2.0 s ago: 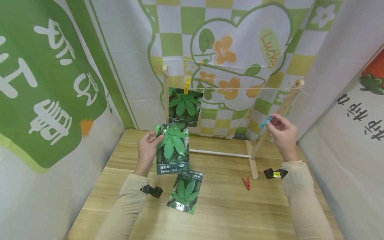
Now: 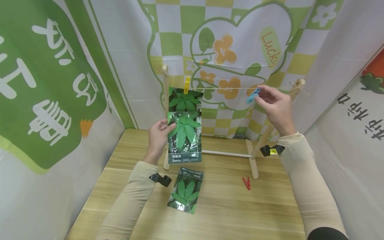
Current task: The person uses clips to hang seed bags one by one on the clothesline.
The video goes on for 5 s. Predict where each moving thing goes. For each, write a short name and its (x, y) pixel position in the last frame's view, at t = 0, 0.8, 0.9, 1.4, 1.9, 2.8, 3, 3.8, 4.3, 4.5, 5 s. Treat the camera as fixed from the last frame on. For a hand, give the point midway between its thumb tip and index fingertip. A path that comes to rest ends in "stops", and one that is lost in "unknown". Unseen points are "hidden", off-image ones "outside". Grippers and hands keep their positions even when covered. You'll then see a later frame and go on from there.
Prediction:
green seed bag: (185, 137) (198, 132) (200, 131) (205, 130) (212, 126) (219, 116) (219, 115) stops
blue clip: (253, 95) (242, 90) (240, 88) (235, 85) (227, 83) (222, 91) stops
left hand: (169, 122) (181, 116) (183, 116) (189, 115) (196, 112) (202, 105) (201, 105) (197, 106) (194, 105) (193, 105) (191, 106)
right hand: (249, 93) (237, 87) (236, 86) (230, 82) (221, 79) (216, 86) (216, 87) (216, 87) (220, 90) (222, 93) (225, 98)

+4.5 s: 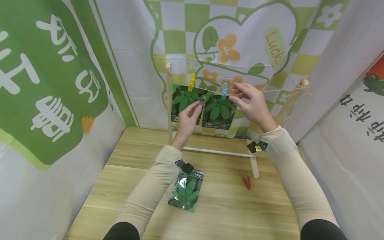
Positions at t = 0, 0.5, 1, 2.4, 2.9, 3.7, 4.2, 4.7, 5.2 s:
left hand: (196, 104) (193, 105) (191, 109) (187, 121) (185, 128) (183, 137) (181, 142) (180, 146) (181, 151)
right hand: (225, 92) (228, 97) (228, 105) (232, 123) (233, 130) (235, 139) (236, 143) (237, 145) (238, 153)

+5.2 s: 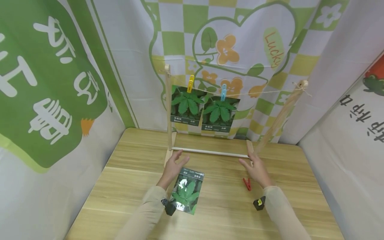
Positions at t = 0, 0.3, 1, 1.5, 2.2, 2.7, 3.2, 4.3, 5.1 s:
left hand: (181, 152) (180, 156) (179, 163) (180, 168) (184, 173) (185, 176) (181, 172) (178, 173) (178, 170)
right hand: (238, 154) (239, 160) (240, 172) (239, 183) (236, 182) (236, 181) (235, 180) (236, 179) (237, 177)

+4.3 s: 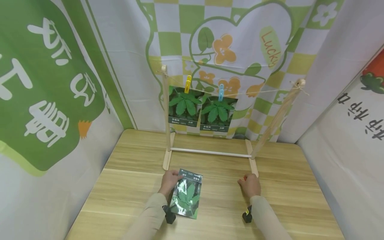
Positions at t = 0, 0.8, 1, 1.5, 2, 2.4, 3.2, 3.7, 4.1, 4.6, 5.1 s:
green seed bag: (186, 194) (187, 191) (188, 189) (190, 182) (191, 179) (191, 177) (193, 171) (194, 167) (195, 164) (195, 159) (198, 153)
red clip: (245, 179) (247, 178) (246, 178) (246, 175) (248, 169) (249, 164) (250, 154) (251, 147) (254, 143) (255, 138) (257, 130)
left hand: (177, 174) (177, 170) (177, 169) (176, 164) (176, 161) (177, 159) (178, 154) (178, 150) (179, 147) (179, 142) (181, 137)
right hand: (235, 178) (236, 177) (237, 175) (237, 169) (239, 163) (240, 160) (241, 150) (243, 144) (246, 140) (248, 135) (249, 127)

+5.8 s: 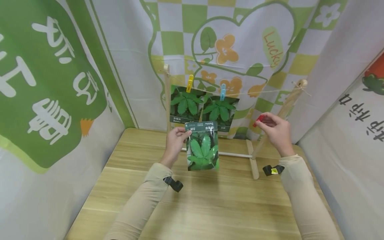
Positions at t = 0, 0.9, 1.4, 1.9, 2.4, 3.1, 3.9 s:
green seed bag: (202, 146) (206, 141) (212, 139) (221, 137) (231, 137) (253, 130) (258, 124)
red clip: (259, 121) (260, 108) (261, 99) (265, 87) (266, 84) (264, 93) (262, 95)
left hand: (185, 131) (188, 125) (194, 124) (204, 122) (215, 121) (233, 117) (237, 113)
right hand: (251, 120) (254, 106) (256, 96) (259, 84) (261, 80) (258, 87) (256, 90)

